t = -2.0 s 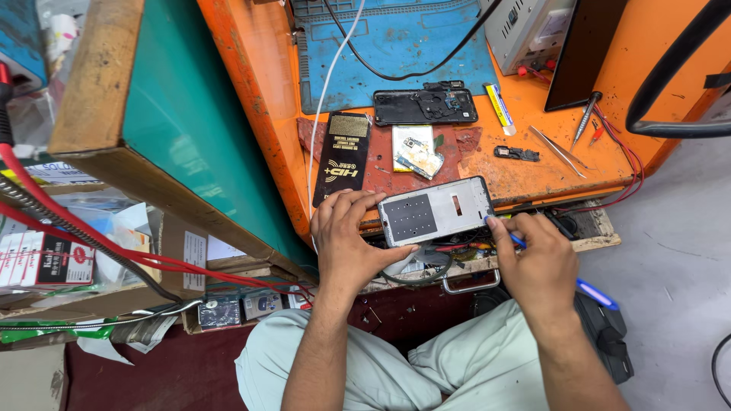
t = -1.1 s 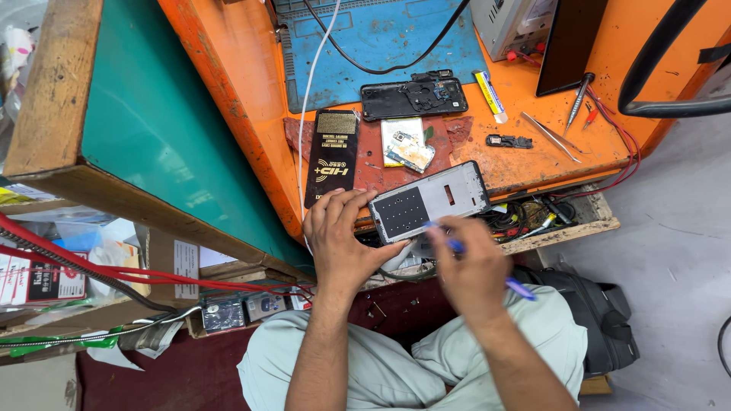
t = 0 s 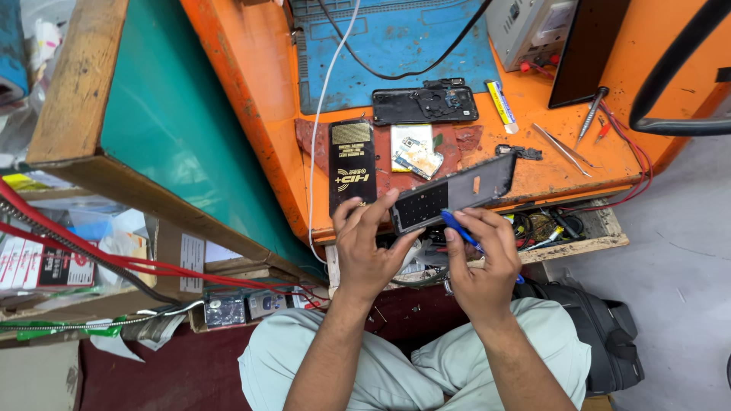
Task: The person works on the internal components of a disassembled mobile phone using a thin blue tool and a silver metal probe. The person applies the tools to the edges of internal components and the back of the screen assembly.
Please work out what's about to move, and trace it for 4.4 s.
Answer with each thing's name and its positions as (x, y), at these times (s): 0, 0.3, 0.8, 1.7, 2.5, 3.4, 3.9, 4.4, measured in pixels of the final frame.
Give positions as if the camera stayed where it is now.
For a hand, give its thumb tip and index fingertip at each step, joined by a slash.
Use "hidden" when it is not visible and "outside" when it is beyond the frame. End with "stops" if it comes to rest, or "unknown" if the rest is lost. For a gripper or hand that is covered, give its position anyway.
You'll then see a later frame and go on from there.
silver and black phone frame: (452, 194) (442, 182) (440, 190) (423, 176) (424, 179) (424, 179) (433, 180) (435, 179)
thin blue tool: (481, 247) (495, 260) (480, 247) (456, 247) (461, 199) (492, 181) (475, 190) (461, 194)
left hand: (422, 231)/(393, 191) (401, 221)/(436, 196) (411, 229)/(394, 168) (410, 227)/(387, 163) (410, 226)/(392, 163) stops
right hand: (452, 230)/(459, 215) (477, 248)/(488, 236) (462, 232)/(471, 216) (419, 223)/(417, 213) (416, 216)/(412, 208) (434, 206)/(440, 196) (423, 219)/(427, 212) (412, 224)/(421, 214)

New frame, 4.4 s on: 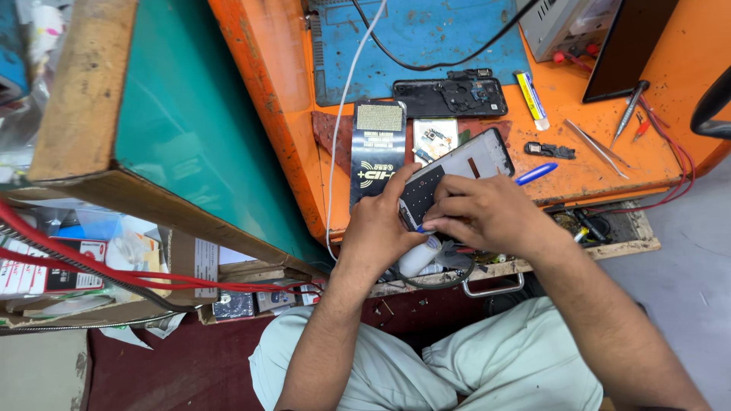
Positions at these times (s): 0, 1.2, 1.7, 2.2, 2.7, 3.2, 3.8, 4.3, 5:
thin blue tool: (485, 199) (495, 197) (493, 200) (505, 198) (523, 192) (546, 181) (538, 186) (560, 179) (513, 195)
right hand: (431, 229)/(441, 218) (435, 228)/(450, 218) (434, 228)/(447, 218) (447, 221)/(454, 211) (460, 217)/(463, 207) (478, 204)/(481, 194) (470, 210)/(472, 200) (489, 198)/(492, 188) (460, 217)/(466, 206)

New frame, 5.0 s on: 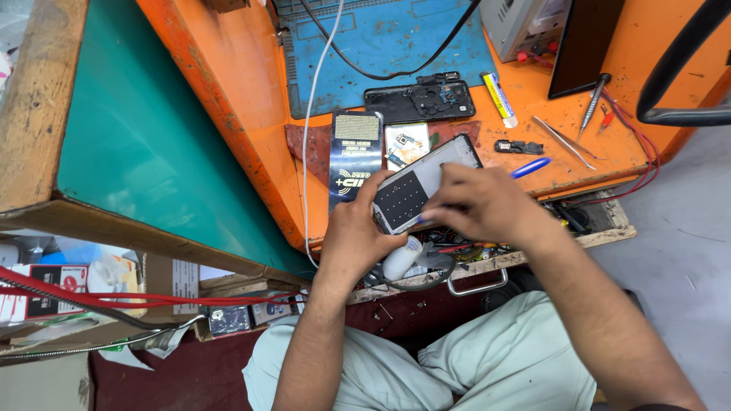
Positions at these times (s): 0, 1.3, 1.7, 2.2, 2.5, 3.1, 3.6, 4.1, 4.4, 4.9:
thin blue tool: (482, 191) (471, 190) (545, 157) (536, 165) (467, 194) (462, 188) (491, 180) (517, 173) (478, 189) (481, 188)
right hand: (433, 217)/(438, 205) (421, 223)/(428, 212) (478, 191)/(478, 179) (480, 197)/(480, 185) (421, 227)/(429, 215) (417, 229)/(421, 220) (437, 208)/(442, 199) (455, 202)/(458, 193) (427, 228)/(434, 216) (424, 224)/(438, 212)

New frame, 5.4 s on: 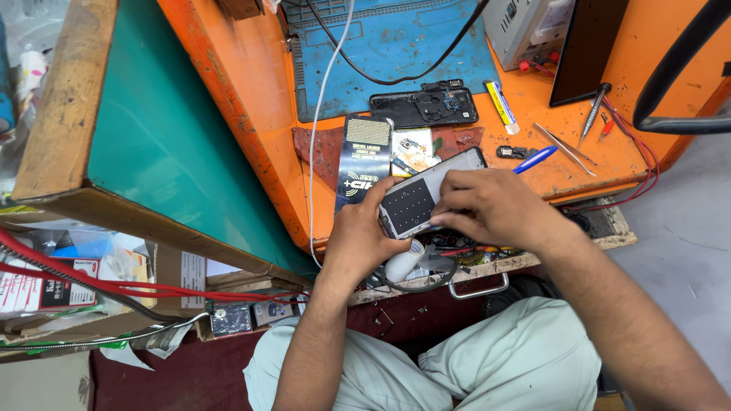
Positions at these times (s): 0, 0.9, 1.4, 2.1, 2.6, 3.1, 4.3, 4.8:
thin blue tool: (492, 185) (536, 179) (522, 189) (515, 203) (456, 261) (427, 292) (474, 259) (480, 264)
right hand: (437, 224)/(448, 212) (471, 202)/(479, 193) (457, 219)/(466, 210) (451, 220)/(459, 211) (407, 231)/(428, 199) (404, 253)/(409, 239) (431, 233)/(435, 226) (419, 234)/(424, 230)

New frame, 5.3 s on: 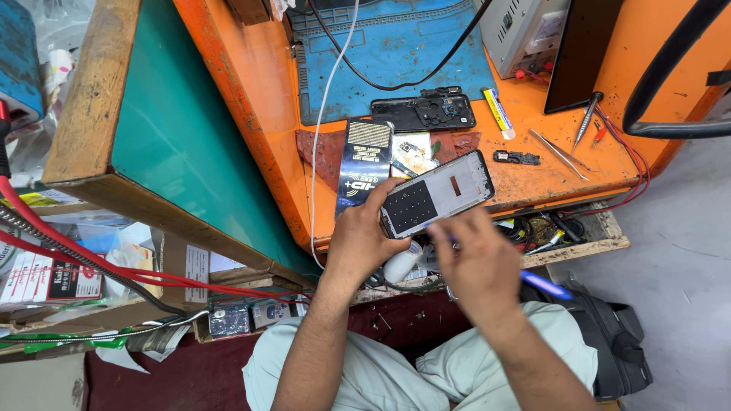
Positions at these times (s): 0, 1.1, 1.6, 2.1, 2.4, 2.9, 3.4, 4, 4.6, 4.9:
thin blue tool: (503, 266) (499, 247) (509, 232) (509, 221) (462, 225) (476, 207) (500, 195) (498, 196) (511, 193) (460, 213)
right hand: (434, 226)/(442, 225) (436, 223)/(445, 218) (431, 218)/(445, 217) (424, 225)/(437, 219) (392, 238)/(403, 230) (415, 230)/(427, 223) (429, 226)/(444, 218) (425, 230)/(440, 222) (437, 225)/(449, 218) (397, 241)/(408, 236)

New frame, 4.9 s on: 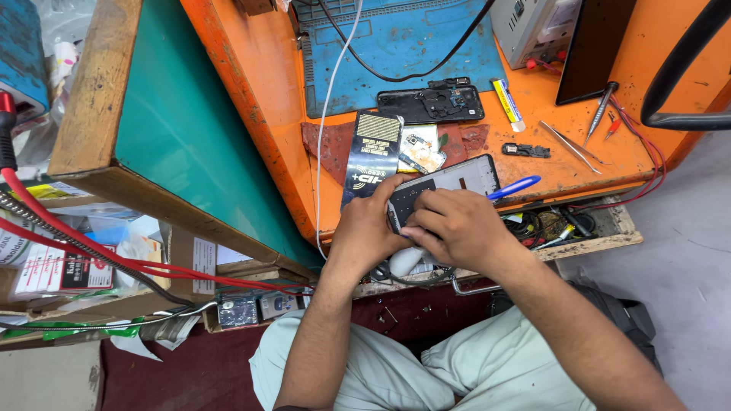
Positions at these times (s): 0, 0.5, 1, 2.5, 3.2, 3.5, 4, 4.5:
thin blue tool: (471, 204) (501, 195) (511, 200) (504, 206) (486, 209) (531, 200) (495, 212) (503, 215)
right hand: (405, 232)/(416, 227) (431, 223)/(444, 215) (439, 227)/(451, 219) (438, 221)/(451, 214) (422, 228)/(432, 224) (457, 224)/(468, 217) (426, 231)/(436, 224) (432, 228)/(445, 223)

